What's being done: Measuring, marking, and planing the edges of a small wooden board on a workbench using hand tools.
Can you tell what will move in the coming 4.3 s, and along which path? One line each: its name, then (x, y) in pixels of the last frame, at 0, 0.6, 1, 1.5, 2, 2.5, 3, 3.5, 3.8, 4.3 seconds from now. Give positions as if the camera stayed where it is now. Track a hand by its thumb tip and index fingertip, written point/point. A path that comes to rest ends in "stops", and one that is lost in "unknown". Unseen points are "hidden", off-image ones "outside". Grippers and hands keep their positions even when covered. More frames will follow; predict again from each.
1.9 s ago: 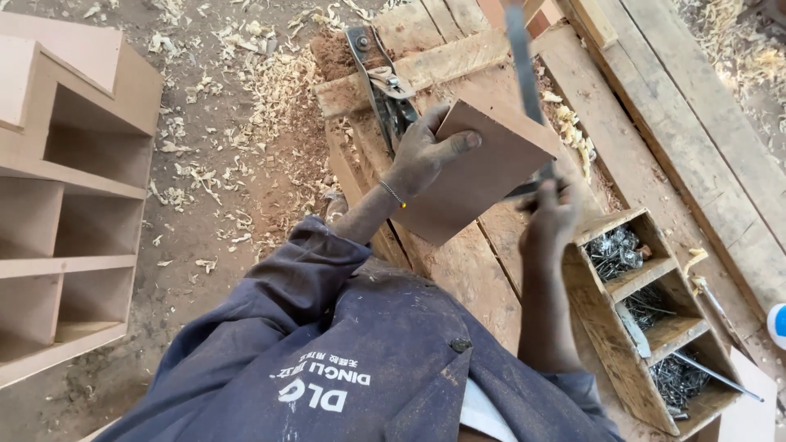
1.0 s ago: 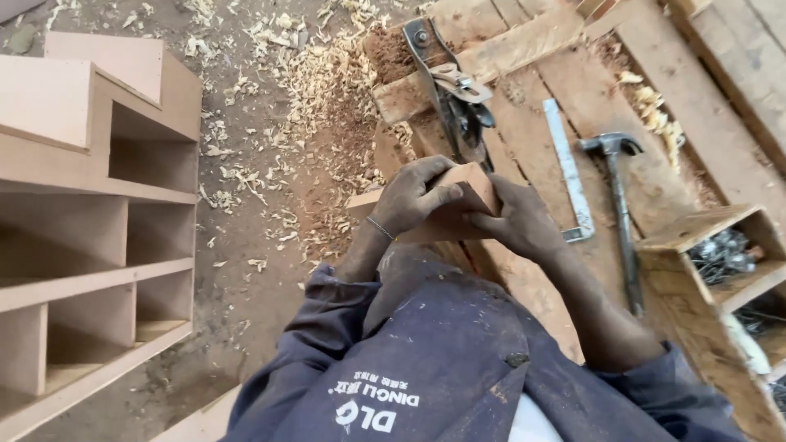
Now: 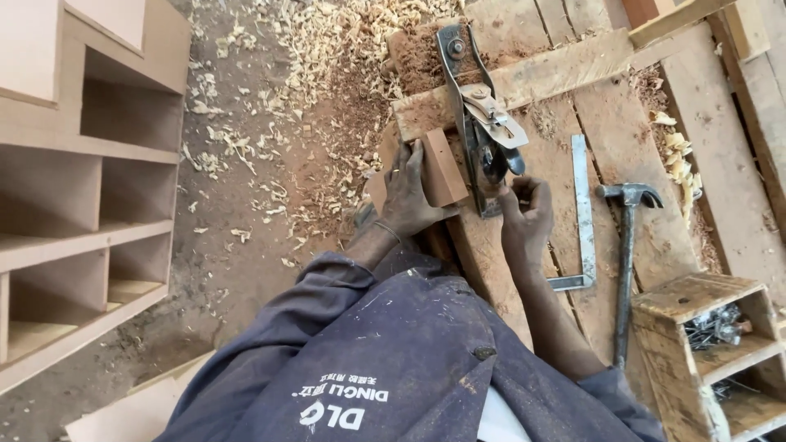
small wooden board: (443, 169) (437, 167) (438, 168) (435, 168) (434, 157) (445, 179) (440, 162) (434, 157) (444, 172) (433, 184)
metal hand plane: (481, 119) (481, 115) (481, 113) (462, 118) (482, 229) (423, 37) (437, 59) (478, 226) (436, 72) (448, 159)
left hand: (458, 216)/(419, 139) (466, 211)/(416, 134) (458, 207)/(414, 137) (457, 204)/(415, 137) (455, 201)/(417, 144) (468, 217)/(431, 144) (463, 204)/(419, 138) (451, 202)/(416, 148) (467, 210)/(418, 133) (462, 189)/(421, 133)
right hand: (502, 186)/(512, 182) (482, 144)/(510, 102) (479, 145)/(506, 103) (473, 129)/(481, 133) (489, 251)/(501, 219) (431, 47)/(439, 55) (445, 65)/(450, 64) (492, 261)/(498, 237) (437, 72)/(452, 72) (475, 193)/(489, 165)

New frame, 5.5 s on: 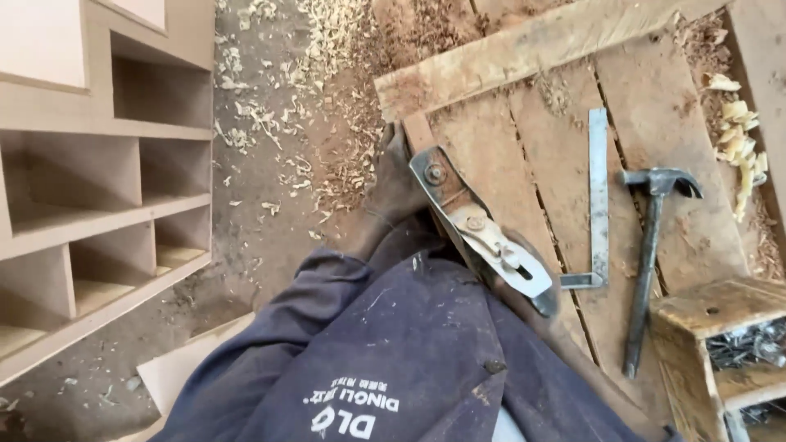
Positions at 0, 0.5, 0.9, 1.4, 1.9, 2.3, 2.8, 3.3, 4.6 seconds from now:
small wooden board: (419, 138) (420, 167) (424, 171) (425, 166) (425, 161) (425, 158) (419, 164) (417, 156) (552, 337)
metal try square: (598, 203) (598, 203) (598, 203) (598, 203) (598, 203) (598, 203) (598, 203) (598, 203) (668, 256)
metal hand plane: (473, 227) (435, 149) (431, 142) (458, 202) (447, 192) (411, 64) (434, 133) (432, 86) (470, 242)
left hand: (459, 187)/(411, 113) (459, 191)/(405, 110) (464, 195)/(408, 117) (454, 186)/(400, 114) (438, 174)/(406, 125) (452, 192)/(402, 113) (461, 187)/(408, 111) (420, 205)/(391, 127) (530, 327)/(536, 281)
right hand: (489, 265)/(508, 219) (456, 175)/(466, 166) (460, 177)/(471, 129) (476, 234)/(487, 193) (490, 205)/(475, 181) (403, 84)/(409, 62) (460, 173)/(471, 167) (456, 97)/(476, 61) (652, 296)/(652, 296)

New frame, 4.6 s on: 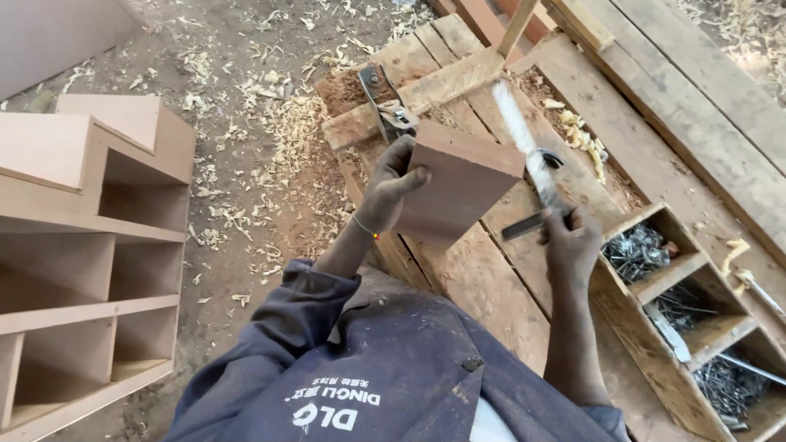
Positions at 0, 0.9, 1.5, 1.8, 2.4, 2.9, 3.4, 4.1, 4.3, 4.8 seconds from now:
metal try square: (534, 166) (443, 98) (442, 96) (443, 96) (436, 101) (438, 99) (438, 99) (509, 133) (513, 141) (506, 137)
left hand: (434, 172)/(435, 155) (457, 142)/(443, 123) (460, 138)/(425, 135) (460, 139)/(427, 133) (459, 135)/(446, 115) (462, 134)/(448, 118) (461, 134)/(442, 122) (434, 205)/(430, 177) (430, 211)/(422, 187) (423, 150)/(439, 160)
right hand: (548, 213)/(550, 215) (528, 131)/(539, 117) (530, 136)/(536, 117) (531, 137)/(536, 116) (531, 140)/(536, 122) (529, 143)/(535, 122) (531, 142)/(535, 123) (529, 192)/(536, 184) (521, 214)/(527, 206) (503, 189)/(523, 191)

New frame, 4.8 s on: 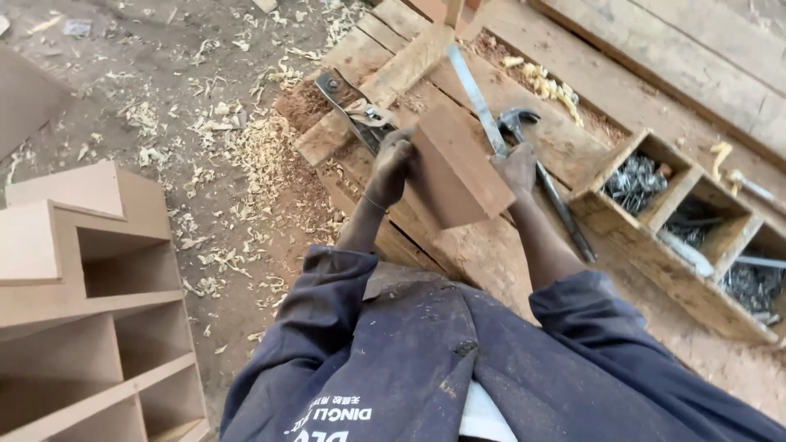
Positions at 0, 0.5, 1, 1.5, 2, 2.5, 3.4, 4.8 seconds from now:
small wooden board: (457, 169) (464, 176) (465, 174) (461, 171) (461, 161) (469, 187) (346, 175) (351, 171)
metal try square: (479, 104) (513, 48) (376, 142) (378, 153) (401, 227) (485, 148) (462, 128) (462, 128)
metal hand plane: (360, 114) (360, 114) (360, 114) (360, 114) (360, 114) (360, 114) (360, 114) (404, 163)
left hand: (409, 140)/(426, 144) (433, 116)/(437, 145) (439, 114)/(434, 138) (430, 115)/(427, 137) (431, 114)/(439, 134) (423, 126)/(435, 156) (388, 212)/(322, 168) (391, 189)/(322, 152)
right hand: (489, 156)/(509, 153) (546, 83)/(547, 83) (497, 92)/(488, 92) (505, 111)/(498, 115) (533, 186)/(532, 181) (530, 182)/(531, 173) (342, 192)/(364, 182) (429, 193)/(426, 161)

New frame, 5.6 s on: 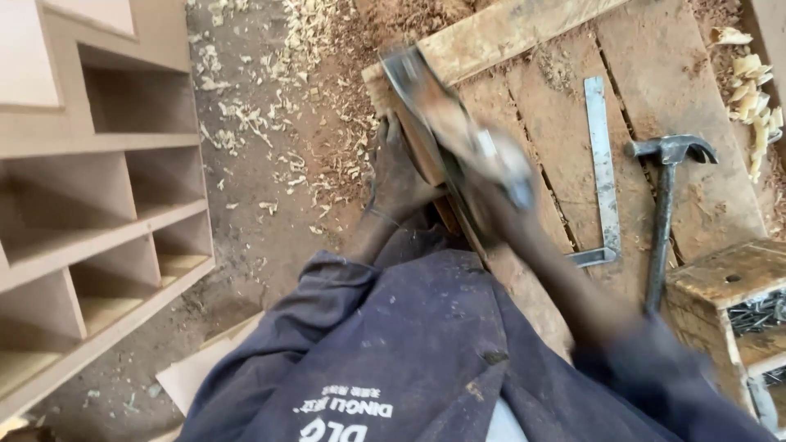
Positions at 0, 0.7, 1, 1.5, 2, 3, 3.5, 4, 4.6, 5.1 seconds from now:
small wooden board: (421, 153) (424, 144) (425, 152) (428, 135) (420, 158) (423, 145) (417, 140) (420, 133) (423, 150) (410, 104)
metal hand plane: (452, 135) (437, 89) (437, 87) (424, 49) (451, 151) (451, 134) (394, 42) (427, 76) (469, 166) (468, 195)
left hand: (463, 183)/(396, 102) (465, 180)/(393, 98) (471, 188)/(397, 103) (467, 171)/(398, 95) (466, 173)/(400, 99) (460, 172)/(393, 98) (447, 167)/(391, 95) (460, 165)/(389, 84) (467, 159)/(390, 87) (451, 156)/(395, 95)
right hand: (465, 152)/(470, 132) (471, 149)/(483, 113) (446, 128)/(459, 94) (428, 67)/(427, 50) (488, 200)/(497, 151) (477, 171)/(483, 143) (491, 226)/(500, 213) (454, 118)/(456, 109) (498, 218)/(509, 185) (490, 231)/(502, 196)

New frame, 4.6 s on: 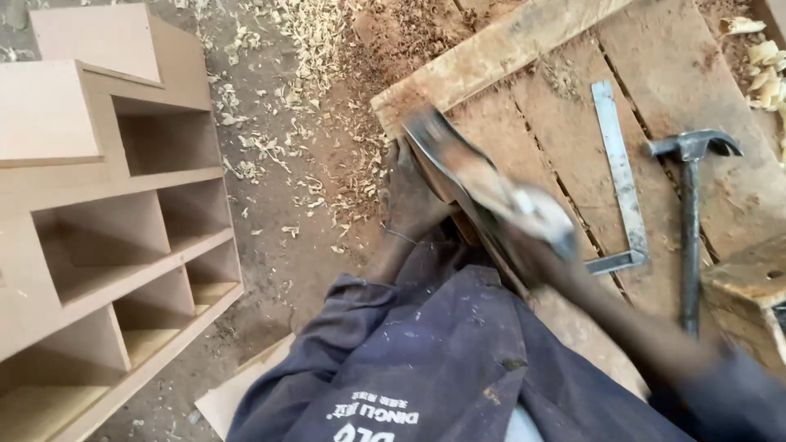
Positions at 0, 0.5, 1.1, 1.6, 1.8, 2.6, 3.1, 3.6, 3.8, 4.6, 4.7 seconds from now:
small wooden board: (435, 178) (419, 135) (428, 153) (436, 168) (431, 151) (435, 153) (438, 154) (431, 147) (429, 159) (412, 226) (415, 258)
metal hand plane: (481, 190) (483, 220) (478, 211) (460, 150) (509, 235) (497, 176) (462, 99) (418, 28) (410, 61) (498, 139) (498, 139)
left hand: (479, 184)/(398, 120) (463, 181)/(403, 127) (469, 189)/(402, 123) (469, 190)/(399, 119) (456, 175)/(403, 126) (463, 185)/(408, 128) (469, 193)/(404, 117) (465, 195)/(400, 123) (452, 219)/(398, 129) (413, 229)/(397, 200) (414, 255)/(398, 226)
right hand: (515, 240)/(523, 206) (508, 254)/(517, 218) (507, 240)/(511, 193) (493, 187)/(507, 201) (514, 234)/(525, 216) (537, 207)/(541, 215) (489, 131)/(513, 149) (439, 29)/(459, 6) (423, 71)/(440, 74) (620, 225)/(640, 224) (618, 238)/(647, 238)

